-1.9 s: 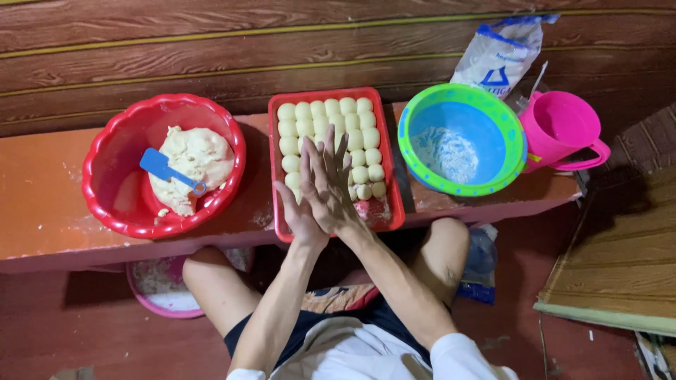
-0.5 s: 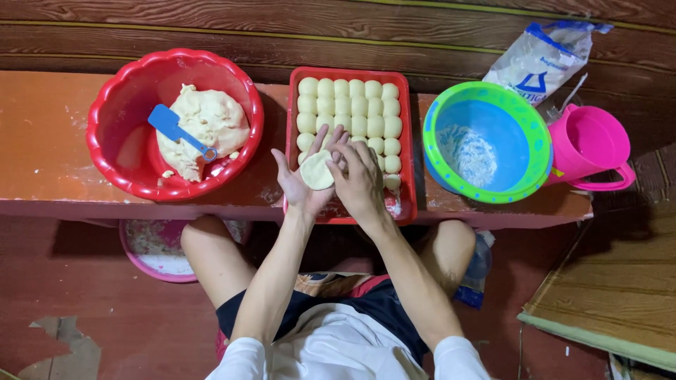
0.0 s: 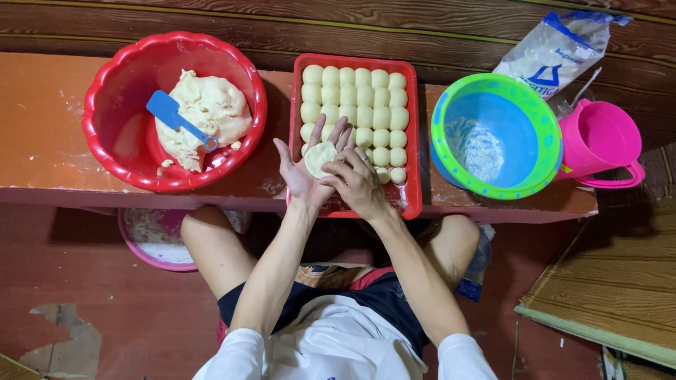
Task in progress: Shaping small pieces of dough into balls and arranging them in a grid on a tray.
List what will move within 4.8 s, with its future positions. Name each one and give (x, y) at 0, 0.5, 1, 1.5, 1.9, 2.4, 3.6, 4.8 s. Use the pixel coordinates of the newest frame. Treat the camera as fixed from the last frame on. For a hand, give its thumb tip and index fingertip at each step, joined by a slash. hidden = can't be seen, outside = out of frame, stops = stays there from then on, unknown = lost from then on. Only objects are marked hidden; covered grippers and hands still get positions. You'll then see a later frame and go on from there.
small piece of dough: (320, 159) (323, 160) (327, 163) (323, 164) (330, 166) (331, 170) (332, 180) (341, 179)
left hand: (269, 141)/(320, 115) (273, 141)/(327, 116) (276, 144)/(333, 119) (275, 145)/(330, 120) (282, 144)/(345, 124) (285, 145)/(352, 129) (289, 147)/(360, 137) (289, 154)/(352, 135)
right hand: (319, 179)/(322, 168) (320, 174)/(325, 168) (316, 170)/(347, 150) (342, 172)/(356, 161) (328, 176)/(348, 154) (338, 165)/(351, 151) (329, 178)/(352, 155) (323, 179)/(353, 156)

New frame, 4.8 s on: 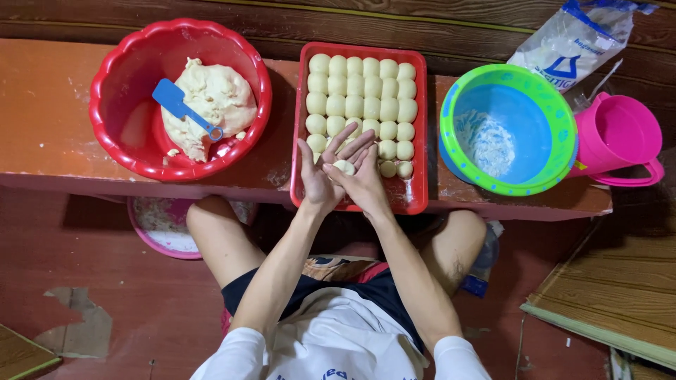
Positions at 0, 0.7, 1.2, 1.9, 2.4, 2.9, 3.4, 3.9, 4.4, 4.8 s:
left hand: (287, 141)/(355, 122) (293, 136)/(354, 128) (292, 140)/(354, 131) (296, 145)/(358, 137) (296, 147)/(364, 140) (294, 145)/(355, 135) (288, 148)/(353, 134) (292, 151)/(355, 137) (300, 145)/(346, 137) (298, 148)/(349, 140)
right hand: (323, 167)/(355, 144) (329, 167)/(349, 150) (327, 169)/(350, 152) (336, 177)/(353, 156) (337, 162)/(339, 162) (335, 174)/(353, 156) (332, 170)/(348, 164) (327, 170)/(359, 154) (347, 160)/(356, 151) (332, 179)/(344, 162)

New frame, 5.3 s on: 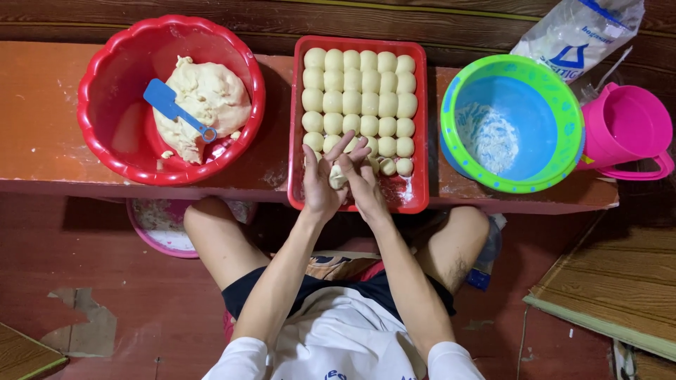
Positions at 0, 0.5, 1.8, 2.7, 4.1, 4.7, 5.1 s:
small piece of dough: (338, 176) (333, 172) hidden (352, 191) hidden hidden hidden
left hand: (295, 145)/(349, 129) (290, 141)/(342, 128) (327, 166)/(365, 132) (305, 165)/(344, 124) (306, 157)/(347, 109) (316, 167)/(354, 124) (336, 157)/(352, 125)
right hand: (342, 155)/(345, 159) (318, 171)/(342, 155) (364, 175)/(371, 106) (353, 180)/(357, 105) (352, 223)/(352, 144) (346, 219)/(344, 138) (363, 190)/(363, 109)

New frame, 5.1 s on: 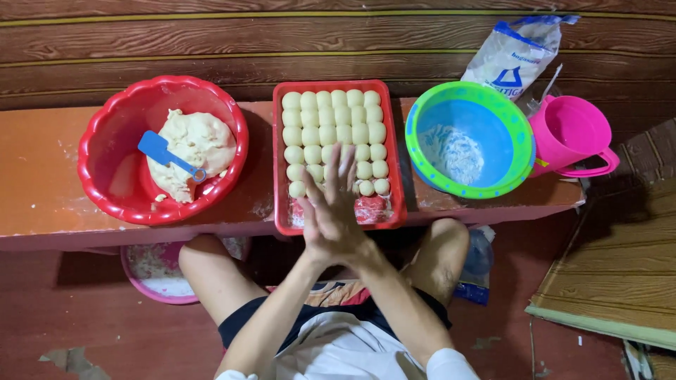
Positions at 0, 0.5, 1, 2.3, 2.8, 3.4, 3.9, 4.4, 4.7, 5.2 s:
left hand: (307, 188)/(317, 159) (287, 186)/(316, 150) (268, 182)/(303, 140) (262, 171)/(315, 144) (279, 192)/(323, 157) (286, 185)/(325, 157) (280, 190)/(322, 158) (282, 198)/(326, 160) (272, 184)/(310, 149) (286, 191)/(327, 166)
right hand: (328, 211)/(321, 143) (326, 199)/(321, 131) (303, 235)/(298, 169) (299, 237)/(293, 173) (302, 204)/(305, 157) (311, 218)/(312, 152) (294, 234)/(290, 176) (311, 210)/(308, 153) (296, 236)/(291, 173) (317, 212)/(319, 145)

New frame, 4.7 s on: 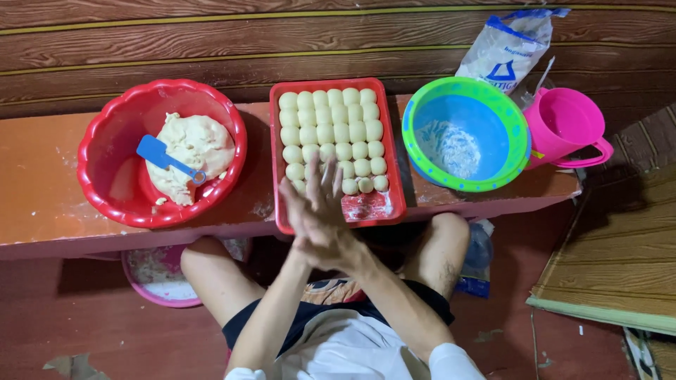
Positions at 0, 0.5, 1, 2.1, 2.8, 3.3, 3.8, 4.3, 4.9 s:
left hand: (268, 188)/(305, 151) (282, 195)/(323, 168) (249, 197)/(294, 147) (276, 199)/(321, 164) (286, 204)/(323, 171) (278, 197)/(317, 164) (261, 190)/(297, 157) (274, 199)/(306, 169) (278, 216)/(305, 187)
right hand: (293, 240)/(287, 176) (314, 215)/(314, 147) (314, 213)/(315, 149) (320, 212)/(317, 148) (299, 206)/(305, 159) (316, 209)/(314, 150) (303, 233)/(299, 169) (294, 239)/(288, 180) (309, 218)/(307, 155)

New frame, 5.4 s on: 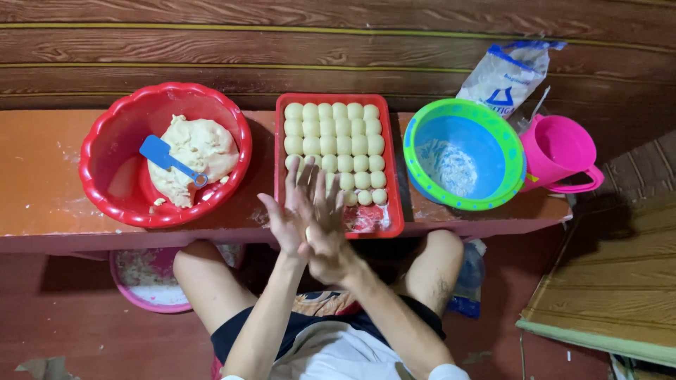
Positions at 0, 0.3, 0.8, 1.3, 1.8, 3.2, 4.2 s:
left hand: (283, 216)/(305, 193) (268, 208)/(310, 172) (272, 209)/(309, 168) (285, 207)/(327, 180) (281, 216)/(325, 188) (283, 211)/(317, 187) (272, 219)/(312, 187)
right hand: (302, 244)/(297, 183) (321, 215)/(319, 159) (318, 220)/(316, 166) (321, 223)/(317, 165) (316, 225)/(312, 168) (315, 234)/(313, 179) (294, 230)/(296, 174)

